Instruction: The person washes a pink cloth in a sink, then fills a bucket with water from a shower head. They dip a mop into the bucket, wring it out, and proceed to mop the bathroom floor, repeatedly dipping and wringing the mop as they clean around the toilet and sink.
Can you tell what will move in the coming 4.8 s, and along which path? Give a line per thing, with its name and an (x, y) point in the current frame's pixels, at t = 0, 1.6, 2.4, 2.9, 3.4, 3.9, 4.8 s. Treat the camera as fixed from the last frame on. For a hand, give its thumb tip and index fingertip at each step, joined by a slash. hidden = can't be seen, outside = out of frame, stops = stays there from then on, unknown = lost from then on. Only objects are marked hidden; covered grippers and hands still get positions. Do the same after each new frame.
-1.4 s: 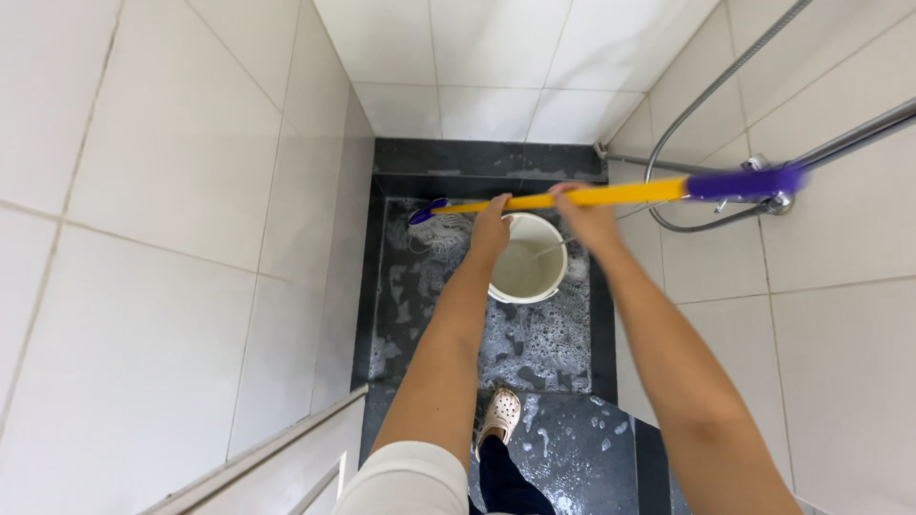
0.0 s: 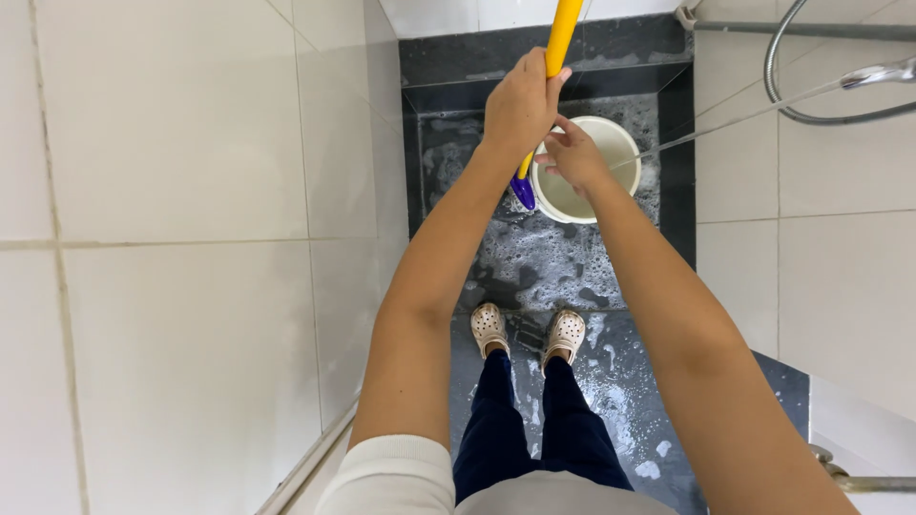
string mop with yellow and purple handle: (545, 93) (618, 120) (644, 133) (682, 121) (688, 176) (673, 197) (715, 130)
left hand: (567, 69)/(550, 61) outside/(684, 20) (653, 142)/(649, 122) (710, 128)/(697, 105) (674, 194)/(683, 173) (648, 205)/(663, 182) (750, 120)/(742, 95)
right hand: (547, 139)/(550, 117) (606, 114)/(603, 111) (650, 138)/(640, 118) (647, 159)/(638, 146) (669, 199)/(671, 166) (653, 218)/(669, 196) (751, 108)/(740, 103)

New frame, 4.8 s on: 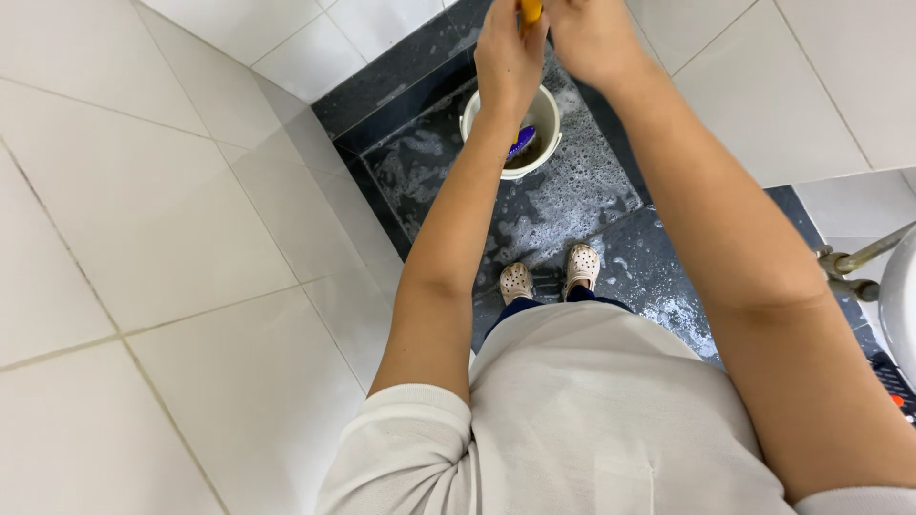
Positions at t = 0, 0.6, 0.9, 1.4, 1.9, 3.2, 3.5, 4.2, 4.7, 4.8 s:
string mop with yellow and purple handle: (530, 29) (537, 72) (547, 48) (526, 29) (493, 73) (483, 20) (516, 76) outside (502, 47) (501, 75)
left hand: (545, 9)/outside (539, 86)/(534, 70) (546, 64)/(541, 50) (533, 53)/(529, 39) (517, 82)/(511, 73) outside/(483, 17) (523, 80)/(506, 80) outside (517, 47)/(503, 43) (513, 74)/(501, 72)
right hand: outside/(536, 1) (541, 76)/(535, 58) (551, 49)/(541, 40) (536, 54)/(531, 28) (513, 81)/(507, 68) (520, 65)/(502, 52) (530, 110)/(521, 107) (506, 29)/(496, 8) (518, 71)/(508, 62) (521, 86)/(510, 79)

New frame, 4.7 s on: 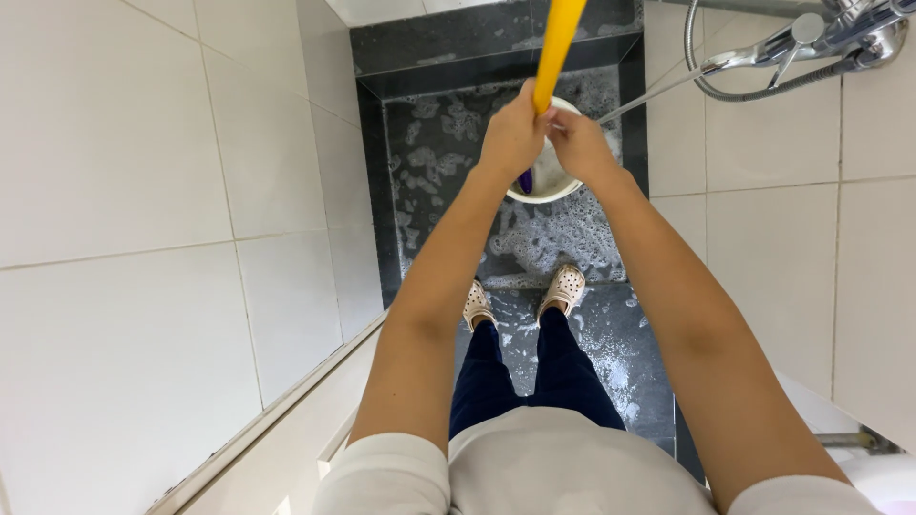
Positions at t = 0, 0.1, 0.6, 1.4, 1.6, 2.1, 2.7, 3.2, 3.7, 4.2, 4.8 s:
string mop with yellow and purple handle: (542, 97) (532, 117) (547, 131) (549, 129) (564, 102) (568, 98) (622, 94) (580, 60) (530, 85) (444, 139) (309, 170)
left hand: (555, 109)/(544, 96) (543, 128)/(532, 119) (548, 138)/(540, 126) (594, 30)/(572, 18) (577, 79)/(560, 58) (558, 121)/(547, 113) (579, 130)/(573, 116) (581, 40)/(561, 27) (569, 26)/(550, 16) (495, 147)/(488, 133) (467, 155)/(465, 147)
right hand: (550, 127)/(545, 112) (548, 141)/(541, 127) (553, 166)/(545, 146) (551, 107)/(544, 83) (559, 121)/(557, 95) (570, 142)/(568, 122) (625, 120)/(618, 114) (598, 129)/(593, 116) (545, 105)/(541, 78) (535, 161)/(538, 143) (536, 172)/(539, 155)

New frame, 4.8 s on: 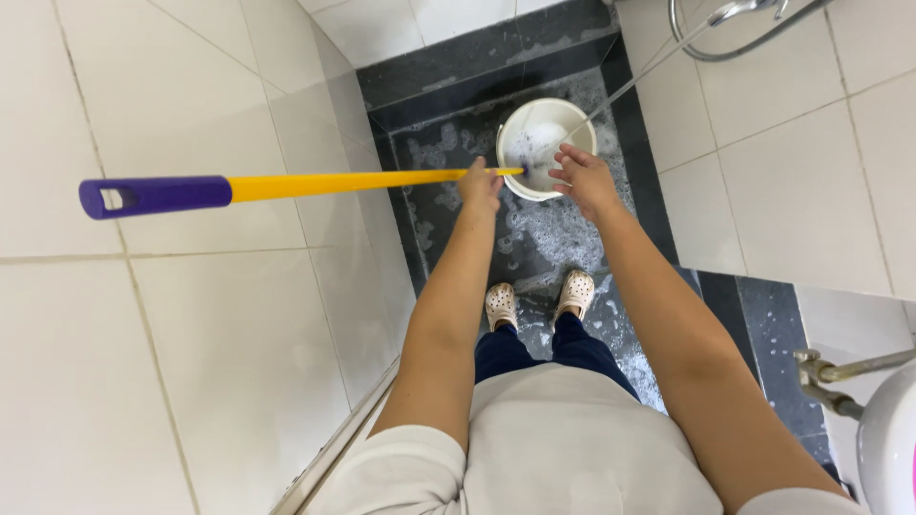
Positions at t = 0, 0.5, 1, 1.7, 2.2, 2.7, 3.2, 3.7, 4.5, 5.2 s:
string mop with yellow and purple handle: (365, 180) (374, 241) (374, 241) (352, 215) (599, 140) (705, 165) outside outside outside outside
chrome faucet lever: (783, 6) (783, 6) (742, 7) (747, 8) (747, 8) (747, 8) (747, 8) (747, 8) (747, 8) hidden
left hand: (489, 160)/(484, 155) (673, 104)/(677, 87) (578, 137)/(574, 122) (450, 201)/(432, 185) (577, 149)/(574, 131) (697, 77)/(686, 69) (822, 183)/(839, 132) (897, 462)/outside outside outside
right hand: (563, 157)/(562, 144) (705, 105)/(709, 83) (670, 48)/(685, 17) (541, 183)/(538, 170) (582, 224)/(583, 213) (564, 152)/(592, 127) (675, 162)/(686, 146) (755, 360)/(768, 349) outside outside

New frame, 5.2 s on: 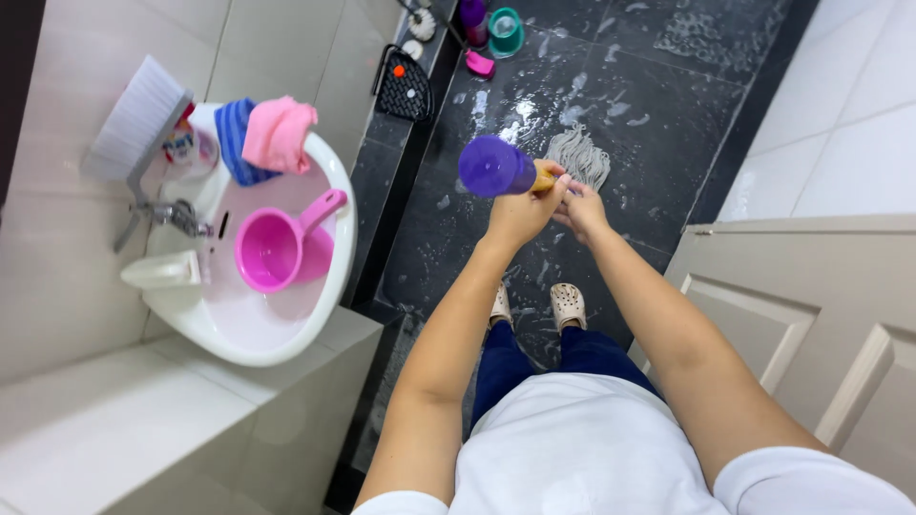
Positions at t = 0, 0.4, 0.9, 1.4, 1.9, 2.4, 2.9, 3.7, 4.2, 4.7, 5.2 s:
string mop with yellow and purple handle: (544, 176) (550, 202) (508, 153) (598, 72) outside (596, 71) (583, 107) outside outside outside (607, 45)
left hand: (566, 179)/(560, 172) (551, 216)/(553, 197) (518, 149)/(518, 141) (613, 61)/(613, 45) outside (610, 68)/(605, 58) (590, 113)/(593, 105) outside outside outside (619, 33)/(622, 26)
right hand: (562, 181)/(561, 178) (553, 187)/(545, 186) (529, 145)/(523, 145) (604, 55)/(592, 65) (654, 9)/(639, 9) (603, 66)/(585, 72) (591, 95)/(579, 106) outside outside (669, 4)/(639, 13) (610, 43)/(594, 49)

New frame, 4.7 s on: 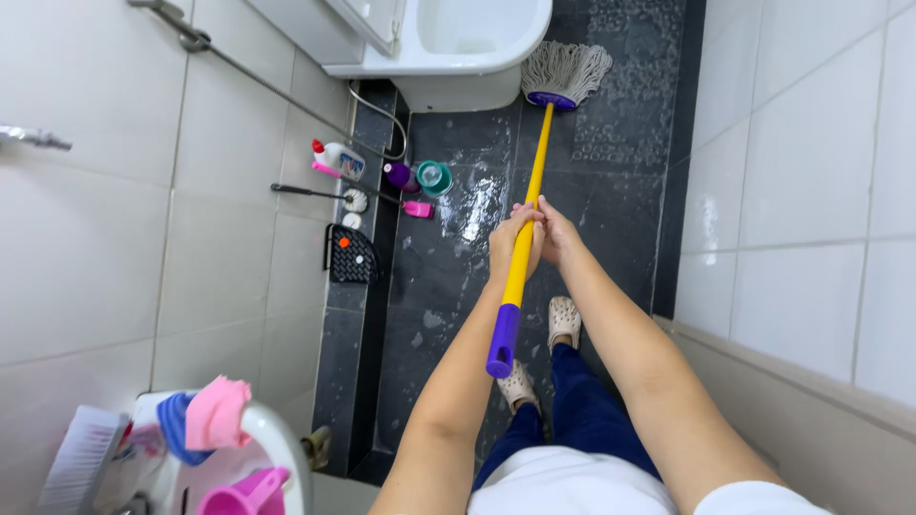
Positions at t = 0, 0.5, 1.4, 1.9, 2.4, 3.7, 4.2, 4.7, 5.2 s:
string mop with yellow and purple handle: (531, 207) (494, 254) (575, 90) (589, 91) (562, 203) (598, 84) (596, 21) (564, 78) (566, 92)
left hand: (538, 224)/(538, 214) (488, 276)/(489, 270) (588, 90)/(588, 80) (605, 91)/(605, 84) (569, 221)/(571, 215) (611, 82)/(608, 72) (607, 4)/(605, 5) (565, 74)/(568, 73) (569, 86)/(569, 77)
right hand: (542, 194)/(520, 203) (505, 228)/(492, 235) (577, 71)/(568, 80) (585, 77)/(579, 83) (566, 184)/(562, 188) (590, 68)/(588, 78) (591, 34)/(596, 7) (561, 94)/(563, 77) (563, 86)/(566, 85)

